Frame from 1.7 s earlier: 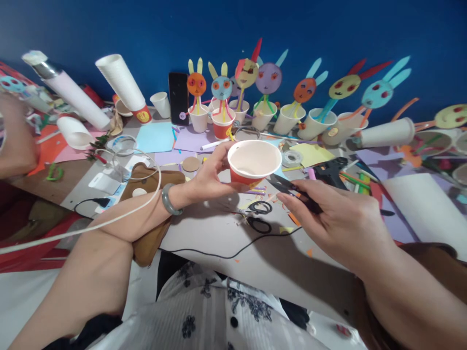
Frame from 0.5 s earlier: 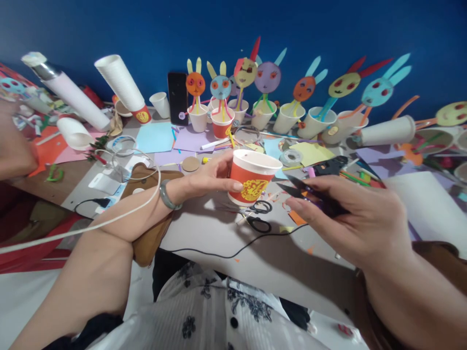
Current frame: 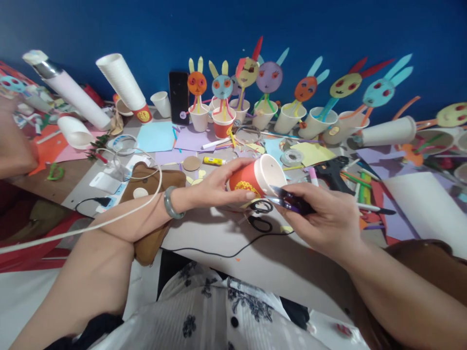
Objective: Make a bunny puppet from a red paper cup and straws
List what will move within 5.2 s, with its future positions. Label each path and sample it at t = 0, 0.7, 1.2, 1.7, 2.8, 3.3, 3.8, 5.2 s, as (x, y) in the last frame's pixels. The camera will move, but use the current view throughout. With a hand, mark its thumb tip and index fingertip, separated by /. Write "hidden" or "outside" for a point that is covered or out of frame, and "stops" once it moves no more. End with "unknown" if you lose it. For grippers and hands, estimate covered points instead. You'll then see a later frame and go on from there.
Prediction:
red paper cup: (257, 180) (253, 184) (257, 190) (251, 182) (251, 187) (251, 190) (251, 188) hidden
small black thread snips: (290, 201) (274, 213) (278, 215) (281, 204) (271, 212) (270, 215) (270, 213) (278, 214)
left hand: (254, 202)/(261, 164) (252, 207)/(257, 169) (242, 219)/(261, 170) (245, 215)/(246, 162) (246, 214)/(252, 181) (244, 219)/(252, 179) (243, 225)/(253, 173) unknown
right hand: (276, 198)/(270, 199) (271, 207)/(259, 210) (267, 216)/(250, 217) (264, 208)/(271, 202) (267, 213)/(279, 229) (266, 218)/(279, 232) (268, 216)/(285, 234) (270, 220)/(281, 227)

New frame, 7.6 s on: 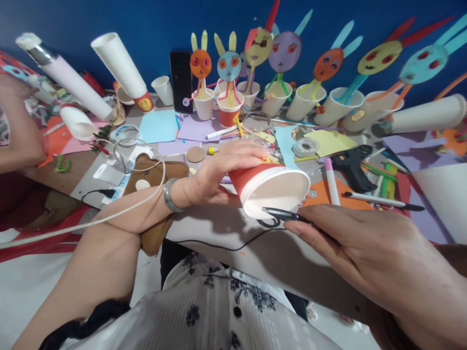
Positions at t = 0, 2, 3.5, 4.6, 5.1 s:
right hand: (293, 223)/(300, 230) (293, 223)/(312, 234) (295, 220)/(305, 221) (290, 222)/(297, 230) (287, 218)/(291, 228)

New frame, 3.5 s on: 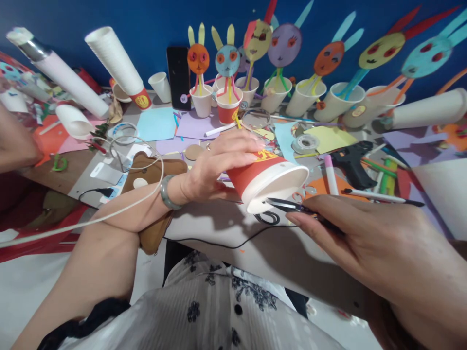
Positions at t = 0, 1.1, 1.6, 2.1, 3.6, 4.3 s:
small black thread snips: (299, 209) (295, 212) (292, 211) (293, 209) (294, 203) (292, 202)
right hand: (295, 217)/(305, 219) (290, 220)/(296, 227) (287, 215)/(291, 226) (287, 212)/(293, 224) (284, 206)/(298, 220) (281, 204)/(301, 220)

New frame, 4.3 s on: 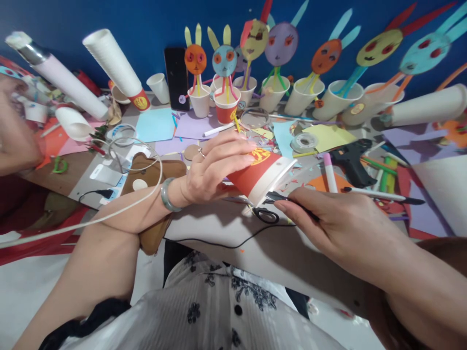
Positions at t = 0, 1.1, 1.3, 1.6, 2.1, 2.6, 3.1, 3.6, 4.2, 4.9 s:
red paper cup: (259, 173) (253, 159) (260, 163) (264, 169) (257, 182) (257, 192) (258, 205) (256, 179) (254, 176) (252, 179)
small black thread snips: (290, 201) (318, 163) (325, 168) (331, 165) (312, 181) (304, 168) (292, 175) (290, 181) (288, 180) (291, 185)
left hand: (251, 195)/(244, 162) (260, 159)/(255, 143) (259, 179)/(265, 145) (259, 185)/(273, 154) (256, 154)/(263, 166) (262, 186)/(252, 178) (270, 191)/(262, 189) (263, 165)/(255, 166) (259, 168)/(256, 170) (260, 175)/(255, 175)
right hand: (280, 203)/(300, 219) (316, 169)/(310, 184) (328, 160)/(313, 184) (292, 172)/(311, 180) (273, 183)/(291, 192) (277, 172)/(287, 187) (265, 179)/(273, 185) (271, 183)/(274, 176) (273, 181)/(275, 177) (273, 185)/(281, 191)

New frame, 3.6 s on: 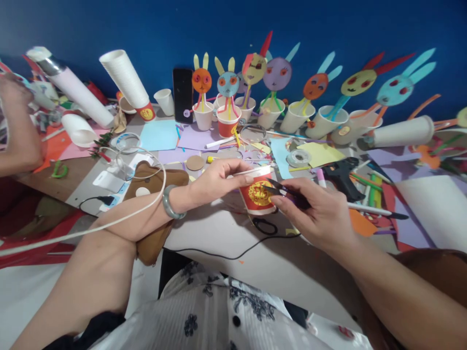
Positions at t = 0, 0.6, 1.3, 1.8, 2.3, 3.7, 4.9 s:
red paper cup: (257, 191) (255, 188) (252, 191) (254, 192) (254, 190) (263, 191) (268, 182)
left hand: (264, 178)/(256, 179) (260, 181)/(256, 182) (261, 187)/(255, 187) (263, 187)/(255, 185) (256, 180)/(250, 181) (266, 186)/(247, 185) (272, 189)/(245, 188)
right hand: (270, 195)/(273, 188) (272, 193)/(273, 189) (272, 197)/(279, 203) (273, 195)/(282, 202) (271, 194)/(278, 196) (271, 195)/(275, 194) (271, 194)/(281, 197)

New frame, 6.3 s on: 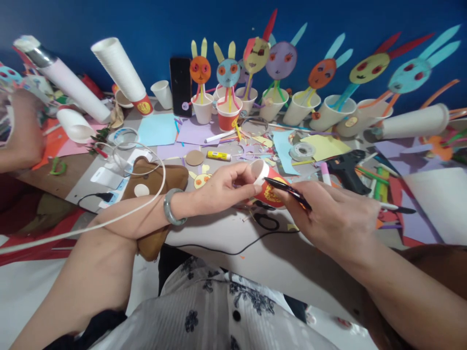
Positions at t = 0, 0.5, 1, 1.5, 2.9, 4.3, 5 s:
red paper cup: (271, 184) (266, 192) (261, 197) (260, 194) (258, 210) (261, 191) (270, 167)
small black thread snips: (289, 192) (292, 192) (294, 192) (295, 191) (295, 197) (298, 189) (287, 193)
left hand: (274, 185)/(248, 188) (273, 183)/(249, 186) (271, 176)/(249, 183) (270, 180)/(251, 186) (279, 186)/(247, 190) (269, 171)/(256, 177) (254, 170)/(243, 170)
right hand: (278, 189)/(286, 197) (280, 187)/(292, 198) (279, 188)/(291, 192) (278, 191)/(290, 194) (280, 194)/(295, 200) (275, 188)/(287, 186) (271, 194)/(272, 189)

